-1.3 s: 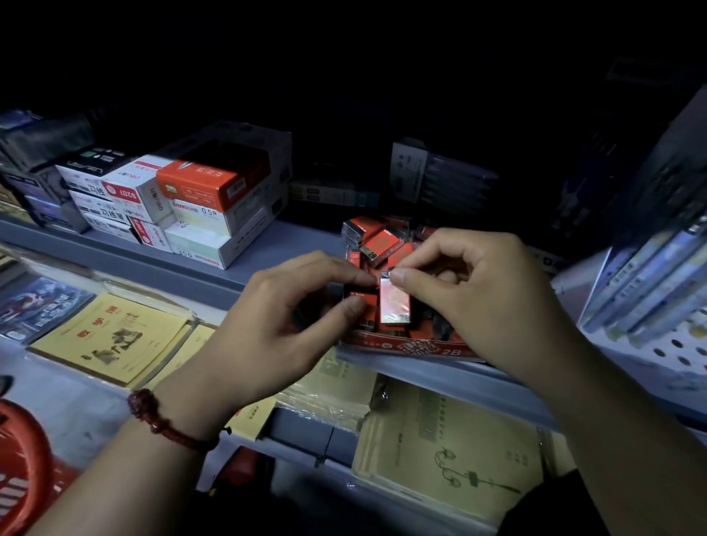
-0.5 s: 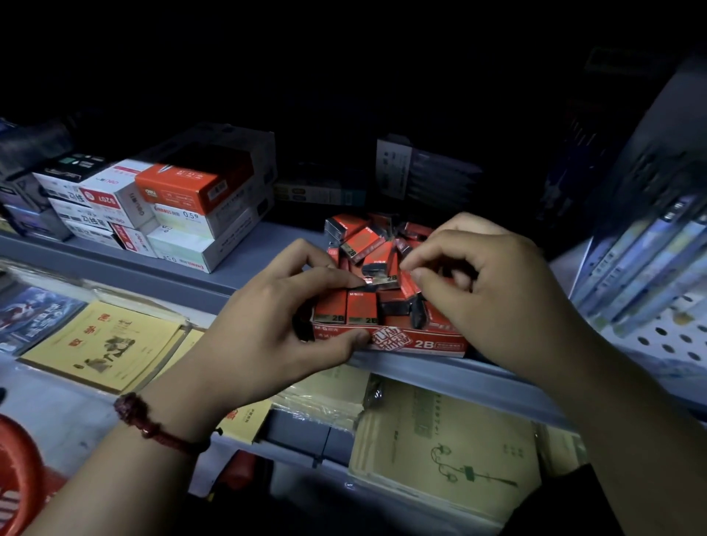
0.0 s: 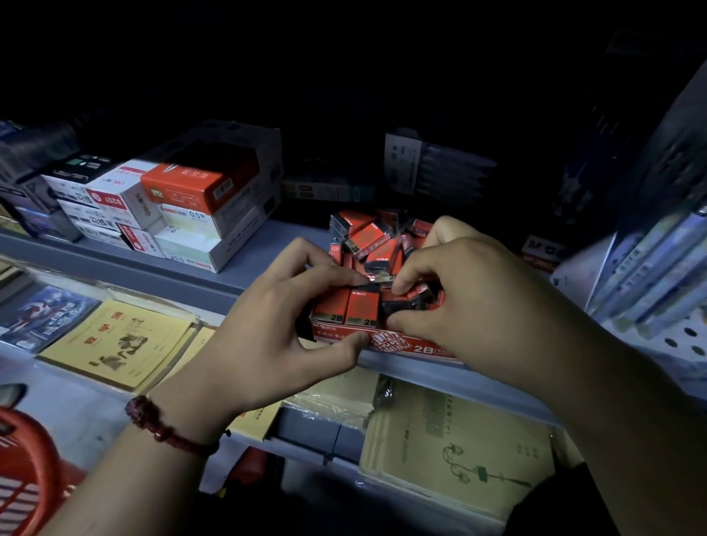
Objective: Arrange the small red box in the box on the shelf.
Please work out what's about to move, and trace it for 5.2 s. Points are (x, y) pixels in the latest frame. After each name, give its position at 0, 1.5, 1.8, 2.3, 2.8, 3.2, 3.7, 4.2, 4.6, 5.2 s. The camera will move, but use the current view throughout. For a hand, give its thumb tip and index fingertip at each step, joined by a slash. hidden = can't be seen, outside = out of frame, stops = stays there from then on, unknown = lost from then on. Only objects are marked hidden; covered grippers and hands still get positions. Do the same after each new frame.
small red eraser box: (399, 304) (394, 320) (394, 320) (394, 320) (394, 320) (394, 320) hidden hidden hidden hidden
small red eraser box: (382, 256) (398, 285) (400, 285) (400, 270) (394, 267) (393, 263) (379, 259) (393, 300) (389, 316) (394, 316)
left hand: (367, 337)/(367, 282) (403, 350)/(397, 325) (401, 351)/(386, 321) (388, 329)/(374, 307) (368, 308)/(376, 274) (360, 306)/(372, 267) (385, 292)/(374, 252) (331, 284)/(371, 268) (361, 300)/(392, 286) (360, 313)/(383, 321)
right hand: (380, 314)/(388, 291) (405, 271)/(410, 280) (406, 274)/(412, 281) (417, 253)/(419, 275) (414, 247)/(417, 272) (415, 245)/(415, 268) (398, 244)/(396, 227) (398, 288)/(399, 277) (392, 304)/(403, 311) (432, 280)/(400, 299)

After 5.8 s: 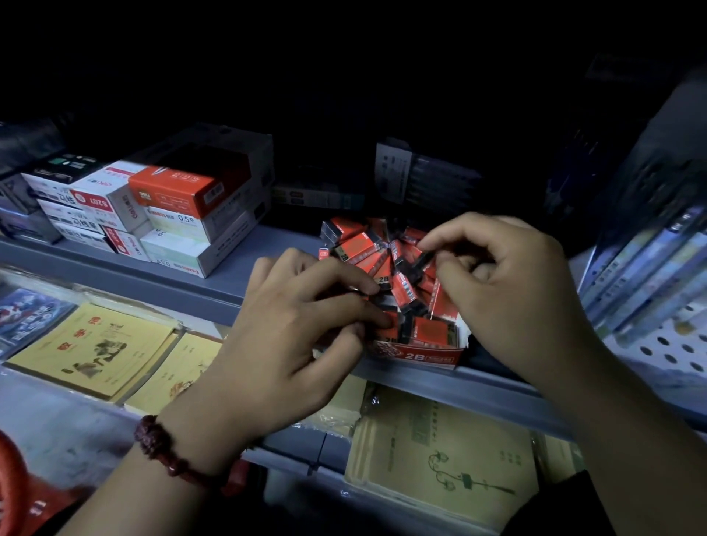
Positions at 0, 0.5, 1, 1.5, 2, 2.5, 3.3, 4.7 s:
small red eraser box: (403, 290) (403, 290) (364, 268) (382, 276) (381, 317) (383, 321) (367, 309) (367, 309)
small red eraser box: (431, 332) (431, 332) (431, 332) (431, 332) (431, 332) (431, 332) (431, 332) (409, 318)
left hand: (356, 319)/(387, 321) (341, 288)/(360, 283) (348, 290)/(334, 266) (344, 293)/(361, 288) (330, 295)/(353, 298) (401, 354)/(385, 290) (381, 331)/(365, 281) (375, 343)/(368, 282)
right hand: (443, 255)/(420, 252) (402, 257)/(409, 255) (388, 252)/(374, 261) (395, 261)/(395, 253) (382, 303)/(388, 312) (383, 303)/(387, 311) (433, 277)/(412, 285) (392, 332)/(418, 325)

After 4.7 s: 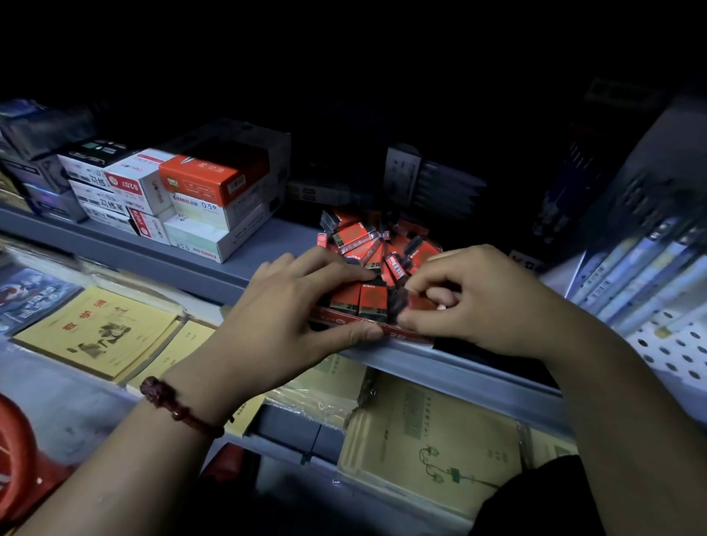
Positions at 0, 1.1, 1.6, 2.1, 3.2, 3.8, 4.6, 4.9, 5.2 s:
small red eraser box: (415, 304) (394, 277) (408, 263) (408, 256) (409, 317) (405, 318) (405, 311) stops
left hand: (381, 328)/(376, 274) (386, 306)/(382, 244) (353, 275)/(357, 246) (393, 287)/(390, 251) (392, 316)/(381, 270) (385, 308)/(382, 277) (355, 291)/(357, 246) (356, 293)/(359, 248) (365, 298)/(362, 245)
right hand: (396, 320)/(420, 315) (397, 268)/(400, 264) (407, 255)/(409, 252) (406, 251)/(412, 238) (394, 301)/(417, 307) (394, 295)/(397, 310) (430, 286)/(440, 270) (426, 285)/(429, 265) (428, 290)/(432, 277)

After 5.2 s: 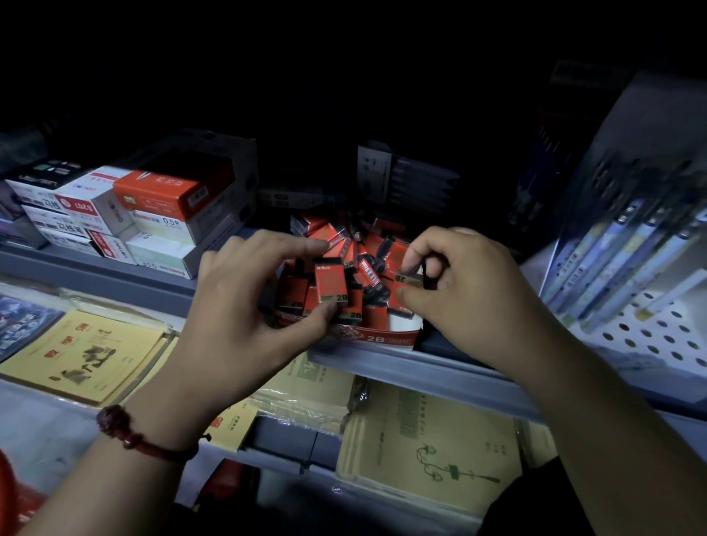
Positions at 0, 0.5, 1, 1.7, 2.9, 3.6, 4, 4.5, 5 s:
small red eraser box: (404, 290) (400, 255) (388, 252) hidden hidden hidden hidden hidden hidden
small red eraser box: (330, 281) (354, 275) (356, 279) (403, 298) hidden (408, 313) (408, 313) hidden hidden
small red eraser box: hidden hidden hidden (358, 256) (360, 254) (364, 266) (392, 262) (403, 309) (408, 310)
left hand: (335, 306)/(329, 251) (358, 302)/(346, 266) (361, 308)/(348, 270) (386, 321)/(375, 281) (351, 281)/(356, 286) (342, 261)/(342, 245) (344, 273)/(351, 254) (345, 282)/(355, 268) (347, 281)/(358, 269)
right hand: (404, 291)/(406, 277) (412, 237)/(419, 236) (384, 246)/(381, 255) (411, 276)/(407, 275) (356, 265)/(355, 229) (373, 270)/(369, 227) (399, 258)/(396, 245) (408, 297)/(406, 301) (407, 247)/(405, 234)

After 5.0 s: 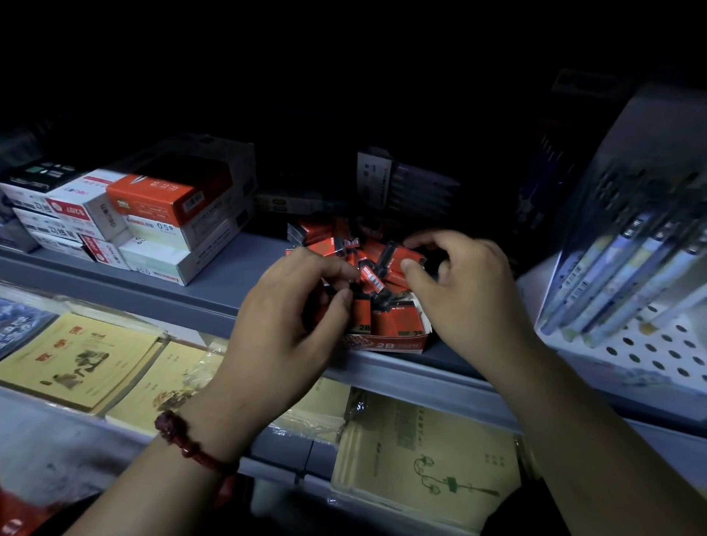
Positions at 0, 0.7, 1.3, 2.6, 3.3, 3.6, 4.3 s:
small red eraser box: (402, 265) (384, 282) (394, 289) (384, 318) stops
left hand: (345, 291)/(357, 278) (344, 291)/(354, 279) (344, 291)/(355, 279) (346, 291)/(356, 280) (349, 289)/(348, 243) (348, 287)/(347, 261) (345, 280)/(347, 257)
right hand: (406, 256)/(405, 242) (387, 278)/(391, 260) (402, 292)/(417, 280) (371, 288)/(385, 283) (388, 258)/(376, 266) (373, 277)/(365, 271) (364, 285)/(366, 267)

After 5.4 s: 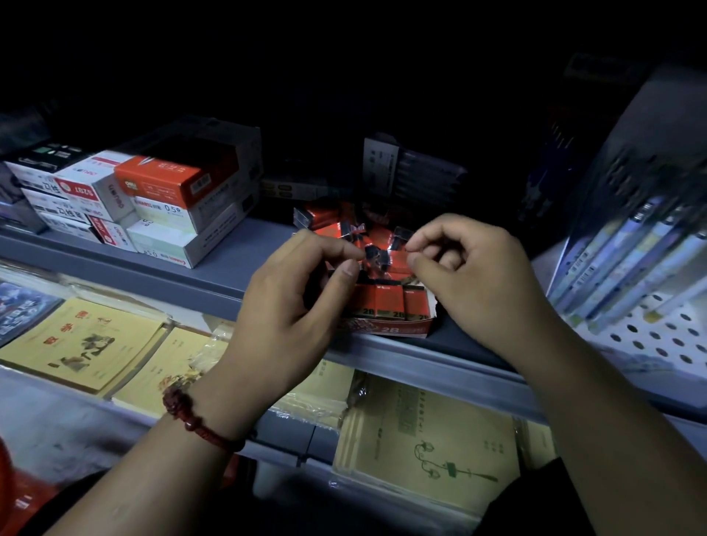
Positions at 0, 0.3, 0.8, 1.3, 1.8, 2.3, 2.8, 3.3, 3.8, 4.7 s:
small red eraser box: (400, 263) (403, 264) (406, 265) (377, 247) (373, 258) (407, 246) (415, 286) (415, 297) stops
left hand: (350, 261)/(361, 260) (348, 257)/(360, 259) (348, 259)/(360, 263) (377, 288)/(363, 243) (362, 289)/(356, 229) (384, 302)/(374, 251) (386, 308)/(384, 310) (377, 320)/(366, 292) (370, 306)/(361, 281) (325, 268)/(333, 266)
right hand: (413, 258)/(407, 258) (401, 263)/(394, 243) (396, 263)/(393, 260) (377, 245)/(389, 222) (395, 237)/(379, 229) (420, 233)/(421, 224) (414, 268)/(419, 266) (401, 278)/(408, 274) (398, 264)/(391, 264) (437, 268)/(393, 264)

